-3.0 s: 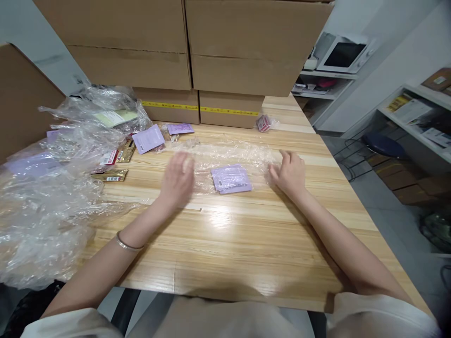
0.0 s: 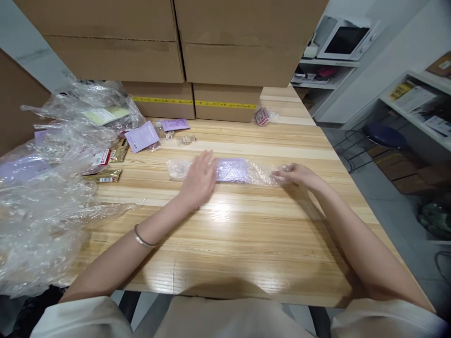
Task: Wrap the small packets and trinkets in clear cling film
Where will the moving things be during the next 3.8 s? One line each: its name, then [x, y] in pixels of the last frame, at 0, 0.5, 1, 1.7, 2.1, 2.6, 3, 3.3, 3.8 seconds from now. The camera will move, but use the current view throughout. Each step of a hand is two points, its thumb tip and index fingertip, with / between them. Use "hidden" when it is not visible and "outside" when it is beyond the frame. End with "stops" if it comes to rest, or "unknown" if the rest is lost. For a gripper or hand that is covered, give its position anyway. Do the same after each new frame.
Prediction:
clear cling film sheet: [229, 171] [227, 169] [212, 167] [229, 166] [232, 169] [277, 125] [264, 108] [259, 107] [261, 104]
purple sachet stack: [232, 171] [230, 170] [229, 169] [228, 167] [233, 169] [277, 124] [264, 108] [258, 107] [259, 104]
left hand: [215, 175]/[219, 158] [233, 188]/[236, 174] [200, 176]/[198, 183] [231, 184]/[233, 166] [238, 194]/[246, 179] [205, 156]/[209, 155] [204, 156]/[208, 158] [177, 146]/[177, 140] [133, 134]/[128, 132]
right hand: [272, 172]/[285, 176] [257, 151]/[261, 149] unknown

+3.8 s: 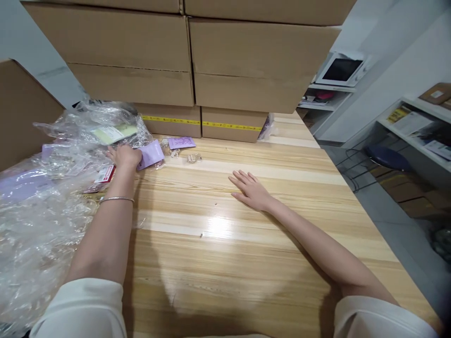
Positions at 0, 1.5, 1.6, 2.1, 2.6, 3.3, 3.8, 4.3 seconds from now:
green and silver sachet: [115, 133] [222, 190] [221, 192] [223, 197] [216, 197] [213, 202] [241, 175] [230, 198]
purple sachet: [151, 154] [151, 154] [151, 154] [151, 154] [277, 229] [223, 192] [259, 167] [230, 183]
clear cling film sheet: [116, 134] [238, 184] [239, 188] [253, 190] [231, 183] [219, 187] [212, 195] [216, 205]
left hand: [140, 151]/[135, 149] [225, 195]/[214, 169] [222, 194]/[211, 167] [215, 178]/[215, 179] [189, 174]/[190, 175] [209, 209]/[208, 198] [219, 221]/[221, 205] [228, 243]/[230, 241]
right hand: [232, 194]/[229, 178] [277, 150]/[262, 160] [263, 168]/[263, 164] [277, 222]/[284, 202] [272, 231]/[270, 214] [213, 193]/[218, 191] [252, 172]/[256, 160] [229, 189]/[224, 177]

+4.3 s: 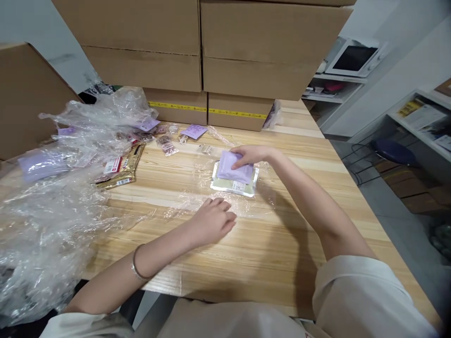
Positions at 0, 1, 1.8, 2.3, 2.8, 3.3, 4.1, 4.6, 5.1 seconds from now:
green and silver sachet: [235, 180] [231, 181] [231, 181] [233, 179] [233, 179] [232, 183] [232, 192] [234, 189] [236, 189]
purple sachet: [235, 167] [227, 172] [227, 172] [229, 169] [231, 173] [230, 176] [231, 190] hidden hidden
clear cling film sheet: [222, 186] [229, 187] [228, 170] [232, 170] [231, 169] [232, 172] [233, 180] [235, 185] [238, 184]
left hand: [233, 218]/[234, 218] [215, 222]/[218, 209] [184, 163]/[181, 164] [215, 187]/[229, 173] [228, 195]/[233, 165] [228, 181]/[228, 163] [220, 196]/[229, 190] [215, 187]/[208, 189] [212, 193]/[225, 181]
right hand: [234, 171]/[229, 161] [269, 225]/[258, 221] [267, 173]/[270, 175] [253, 190]/[239, 171] [246, 185]/[236, 175] [246, 191]/[236, 172] [252, 196]/[241, 191] [257, 187]/[267, 189] [266, 202]/[253, 189]

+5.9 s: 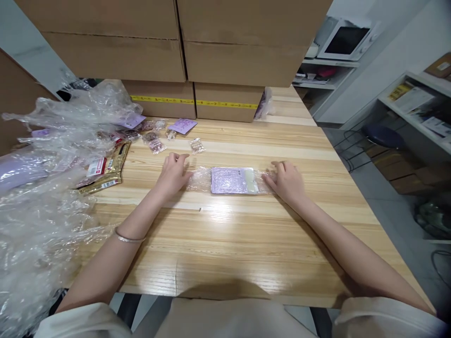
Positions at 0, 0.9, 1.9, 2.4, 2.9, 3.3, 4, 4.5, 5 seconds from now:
green and silver sachet: [235, 180] [238, 181] [233, 180] [250, 153] [263, 114] stops
purple sachet: [228, 180] [229, 180] [231, 179] [249, 153] hidden hidden hidden hidden hidden
clear cling film sheet: [231, 179] [227, 180] [232, 179] [249, 154] [263, 113] stops
clear cling film sheet: hidden hidden hidden hidden hidden hidden [202, 131] [221, 163] [228, 162]
purple sachet: [132, 120] [132, 120] [132, 120] [132, 120] [132, 120] [132, 120] [155, 144] [186, 168] [186, 168]
left hand: [192, 171]/[192, 157] [238, 198]/[236, 177] [229, 189]/[238, 177] [222, 165]/[221, 153] [188, 157]/[185, 149] [136, 135]/[109, 110] [198, 139]/[200, 144] [207, 136]/[206, 139] [193, 141]/[186, 132]
right hand: [266, 174]/[272, 167] [257, 183]/[250, 170] [237, 202]/[241, 167] [261, 159]/[257, 156] [266, 111]/[269, 110] [242, 149]/[245, 135] [245, 164]/[243, 149] [248, 168]/[233, 168] [241, 168]/[241, 171]

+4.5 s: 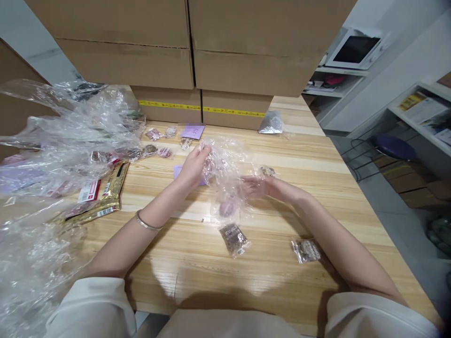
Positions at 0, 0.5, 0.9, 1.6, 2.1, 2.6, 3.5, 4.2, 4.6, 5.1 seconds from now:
clear cling film sheet: [227, 174] [234, 173] [241, 150] [238, 203] [237, 187] [242, 186] [241, 179] [232, 200] [232, 200] [228, 198]
purple sachet: [187, 175] [187, 175] [187, 175] [187, 175] [187, 175] [187, 175] [187, 175] [187, 175] [195, 177] [197, 174]
small bag of brown trinkets: [234, 239] [234, 239] [234, 239] [234, 239] [234, 239] [229, 237] [246, 207] [233, 204] [244, 207] [227, 196]
left hand: [213, 145]/[212, 147] [199, 150]/[192, 140] [254, 192]/[241, 165] [212, 176]/[215, 185] [215, 188]/[210, 195] [217, 196]/[203, 177] [215, 208]/[223, 205] [200, 193]/[195, 183] [200, 184]/[197, 161] [186, 167]/[184, 172]
right hand: [255, 180]/[238, 178] [248, 180]/[247, 182] [234, 221]/[228, 215] [262, 169]/[255, 173] [271, 158]/[266, 159] [231, 248]/[231, 228] [246, 211]/[244, 190] [233, 210]/[228, 184] [251, 211]/[239, 193] [229, 210]/[223, 184]

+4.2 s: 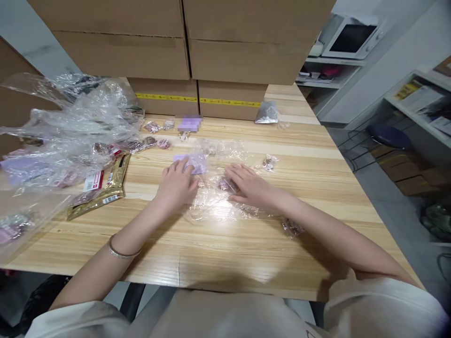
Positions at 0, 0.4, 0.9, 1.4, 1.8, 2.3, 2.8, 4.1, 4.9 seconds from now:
clear cling film sheet: [227, 183] [227, 183] [225, 180] [224, 172] [221, 172] [220, 163] [221, 166] [227, 181] [226, 186]
small bag of brown trinkets: [230, 184] [239, 185] [223, 174] [221, 172] [221, 172] [221, 172] [227, 178] [225, 195] [225, 190]
small bag of pink trinkets: [223, 185] [223, 185] [223, 185] [223, 185] [223, 185] [223, 185] [226, 185] [232, 186] [233, 187]
left hand: [199, 179]/[195, 171] [199, 172]/[196, 150] [185, 155]/[183, 161] [196, 218]/[207, 198] [172, 187]/[176, 190] [176, 173]/[173, 170] [225, 191]/[232, 170] [201, 193]/[206, 179] [202, 185]/[193, 193]
right hand: [231, 193]/[225, 170] [248, 194]/[236, 178] [227, 193]/[221, 170] [258, 207]/[250, 208] [273, 186]/[270, 188] [264, 165]/[269, 164] [246, 194]/[231, 172] [256, 176]/[260, 179] [256, 189]/[261, 200]

